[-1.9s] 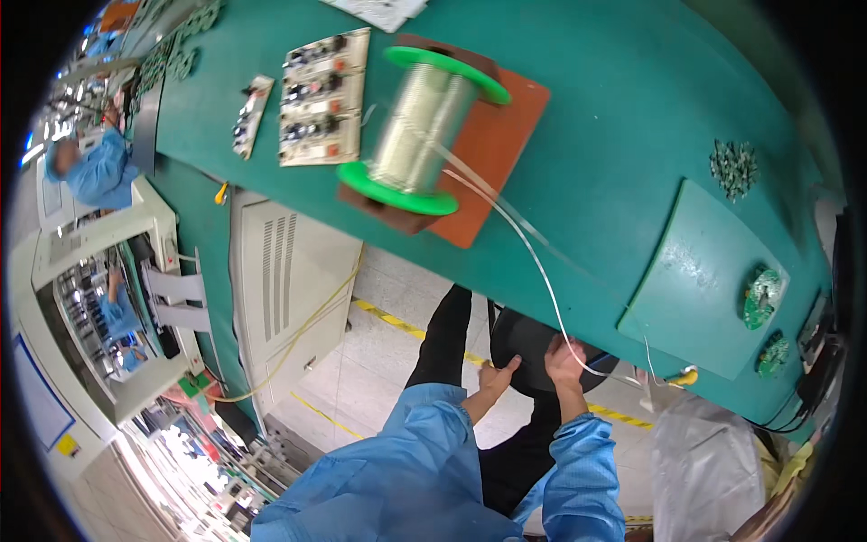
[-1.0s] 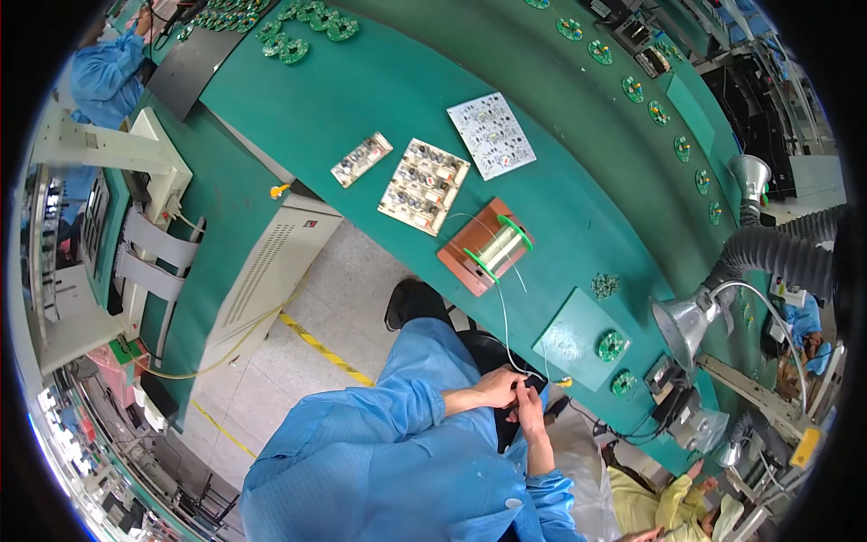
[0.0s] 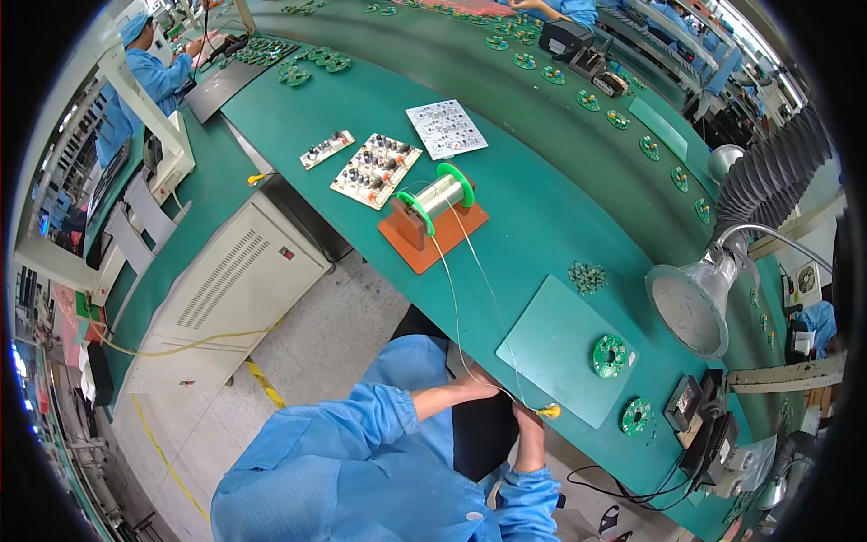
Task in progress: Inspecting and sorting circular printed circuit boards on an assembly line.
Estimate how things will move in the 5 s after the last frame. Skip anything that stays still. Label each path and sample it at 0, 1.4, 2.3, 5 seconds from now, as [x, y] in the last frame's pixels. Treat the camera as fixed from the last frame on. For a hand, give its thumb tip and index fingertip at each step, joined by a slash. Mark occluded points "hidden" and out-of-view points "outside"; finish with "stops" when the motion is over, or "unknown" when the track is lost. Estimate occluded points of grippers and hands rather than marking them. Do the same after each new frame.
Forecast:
left hand: [506, 375]/[512, 368] [466, 330]/[467, 328] [477, 382]/[476, 381] [466, 367]/[467, 374]
right hand: [518, 387]/[520, 382] [414, 290]/[429, 265] [473, 386]/[466, 383] [771, 454]/[774, 448]

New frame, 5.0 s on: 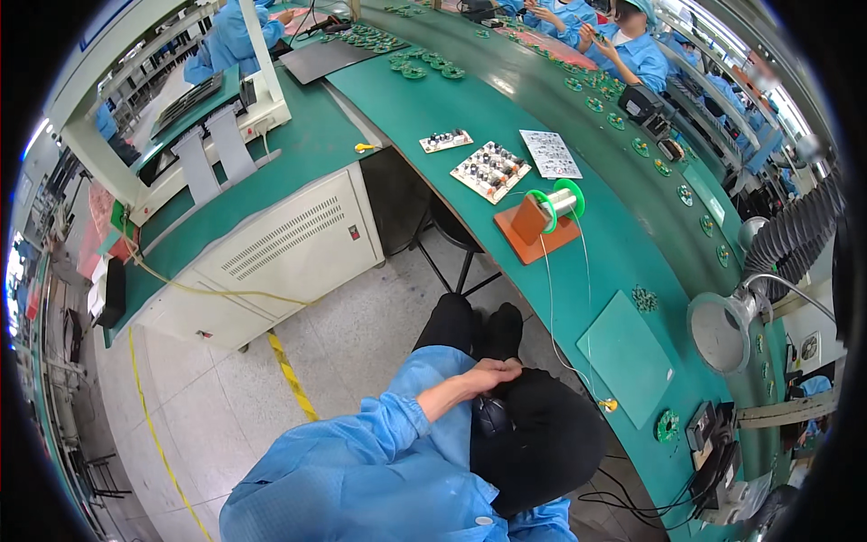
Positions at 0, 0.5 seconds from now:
right hand: [761, 500]/[765, 494] [627, 424]/[623, 410]

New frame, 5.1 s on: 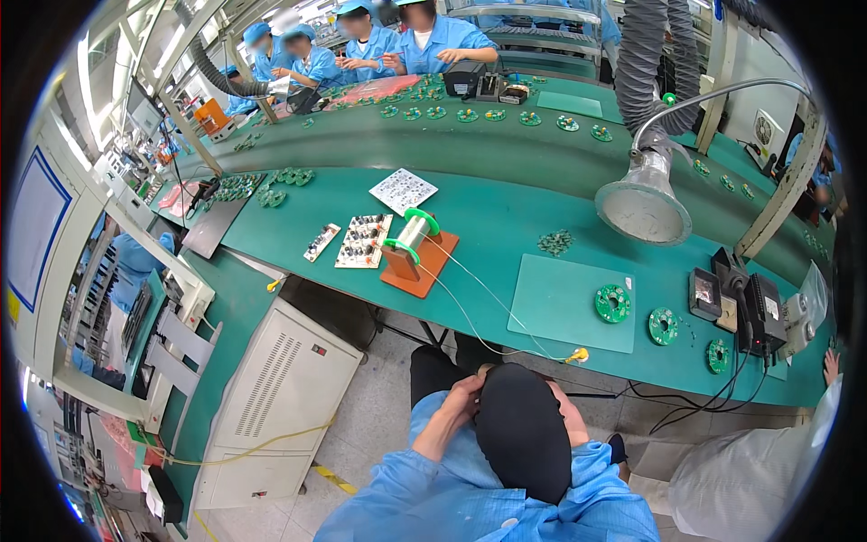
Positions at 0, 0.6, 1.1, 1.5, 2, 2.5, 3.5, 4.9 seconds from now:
left hand: [482, 376]/[484, 381] [482, 376]/[487, 379] [483, 377]/[487, 381] [484, 379]/[489, 381] [484, 398]/[492, 394] [468, 376]/[472, 378] [438, 374]/[443, 372] [428, 376]/[419, 355]
right hand: [526, 406]/[523, 381] [531, 369]/[522, 369] [531, 378]/[536, 366] [535, 377]/[540, 362] [526, 376]/[518, 360] [493, 345]/[485, 326] [514, 381]/[516, 378] [559, 425]/[559, 420]

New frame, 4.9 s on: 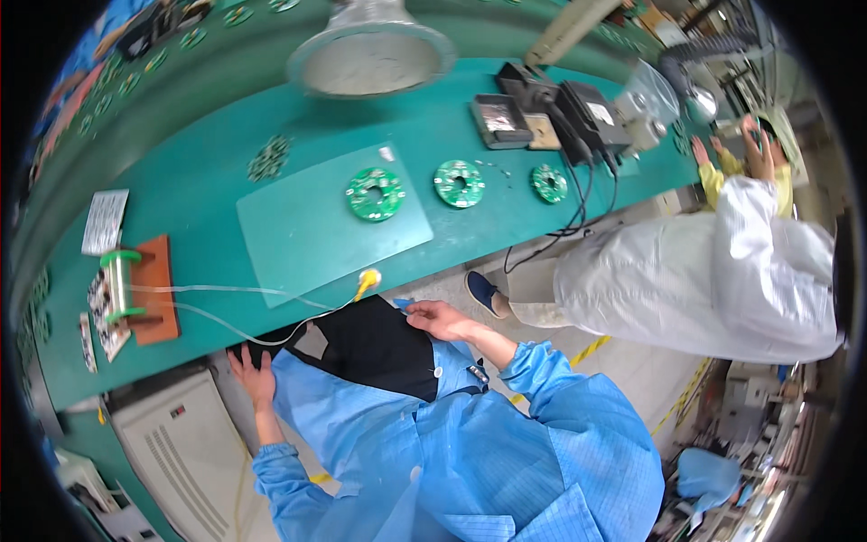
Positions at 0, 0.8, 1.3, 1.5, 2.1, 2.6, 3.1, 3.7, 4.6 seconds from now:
white rectangular circuit board: [104, 222] [104, 222] [104, 222] [104, 222] [113, 218] [105, 223] [125, 261] [320, 229] [320, 229]
round green circuit board: [375, 194] [375, 194] [375, 194] [375, 194] [375, 194] [375, 194] [424, 142] [343, 220] [194, 157]
round green circuit board: [459, 183] [459, 183] [459, 183] [459, 183] [459, 183] [459, 183] [459, 183] [459, 183] [328, 163]
left hand: [264, 356]/[242, 343] [295, 312]/[276, 295] [315, 343]/[294, 326] [313, 360]/[299, 349] [115, 251]/[86, 232] [115, 242]/[90, 217] [152, 354]/[94, 222] [359, 265]/[330, 173] [192, 183]/[186, 138]
right hand: [409, 320]/[406, 312] [462, 231]/[467, 223] [481, 235]/[482, 227] [491, 234]/[493, 227] [471, 295]/[477, 278] [403, 246]/[408, 182] [417, 166]/[437, 110] [359, 260]/[354, 161] [338, 188]/[334, 120]

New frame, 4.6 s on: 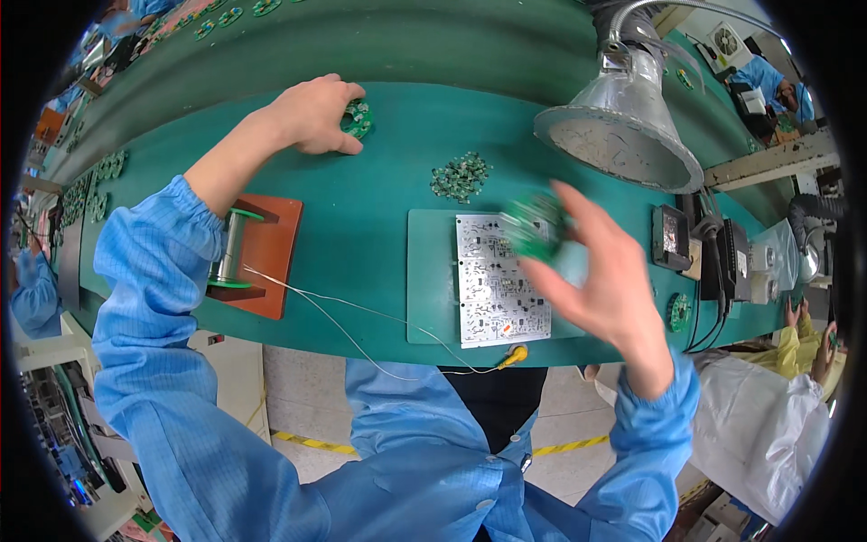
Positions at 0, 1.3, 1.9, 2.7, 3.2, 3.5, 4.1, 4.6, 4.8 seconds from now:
round green circuit board: [356, 119] [483, 124] stops
round green circuit board: [534, 226] hidden [404, 114] [416, 113] stops
round green circuit board: [677, 312] [580, 285] [475, 187] [363, 107] [346, 114] stops
round green circuit board: hidden [729, 344] [729, 344] [708, 335] [585, 287] [503, 301] [600, 320] [589, 300] [580, 298]
left hand: [346, 148]/[351, 92] [373, 173]/[392, 111] [388, 132]/[408, 87] [374, 122]/[382, 65] [472, 269]/[474, 213] [456, 288]/[473, 244] [498, 305]/[504, 253] [470, 273]/[470, 246] [462, 267]/[460, 247]
right hand: [535, 259]/[559, 185] [565, 314]/[600, 235] [498, 231]/[519, 189] [710, 331]/[729, 321] [567, 297]/[620, 204] [503, 301]/[513, 190] [532, 309]/[537, 211] [507, 332]/[562, 212] [494, 330]/[566, 204]

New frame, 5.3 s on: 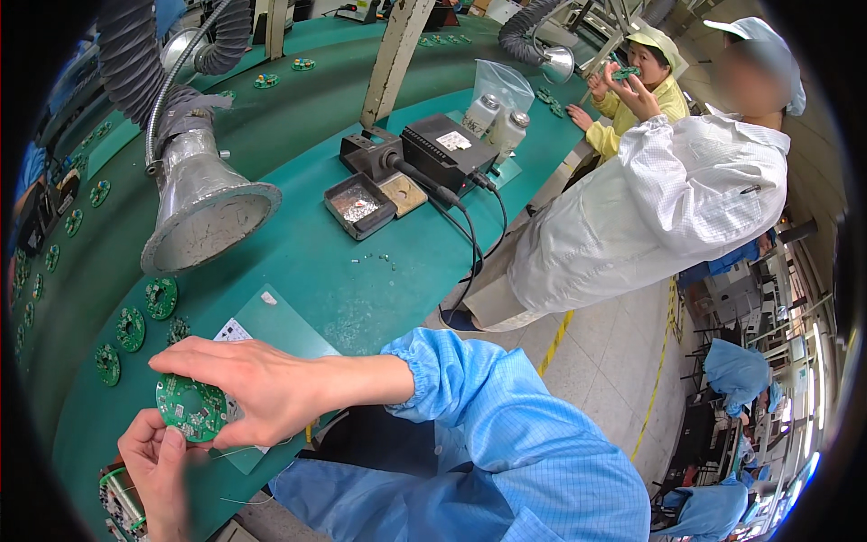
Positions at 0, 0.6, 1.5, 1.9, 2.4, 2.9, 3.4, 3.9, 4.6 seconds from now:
round green circuit board: [191, 404] [190, 407] [203, 393] [233, 397] [240, 400] [239, 425] [190, 425] [76, 370] [100, 372]
right hand: [222, 444]/[160, 360] [219, 448]/[160, 364] [256, 412]/[190, 351] [272, 414]/[208, 371] [264, 414]/[211, 380] [259, 428]/[199, 389] [262, 464]/[192, 392] [321, 337]/[295, 276] [189, 352]/[160, 312]

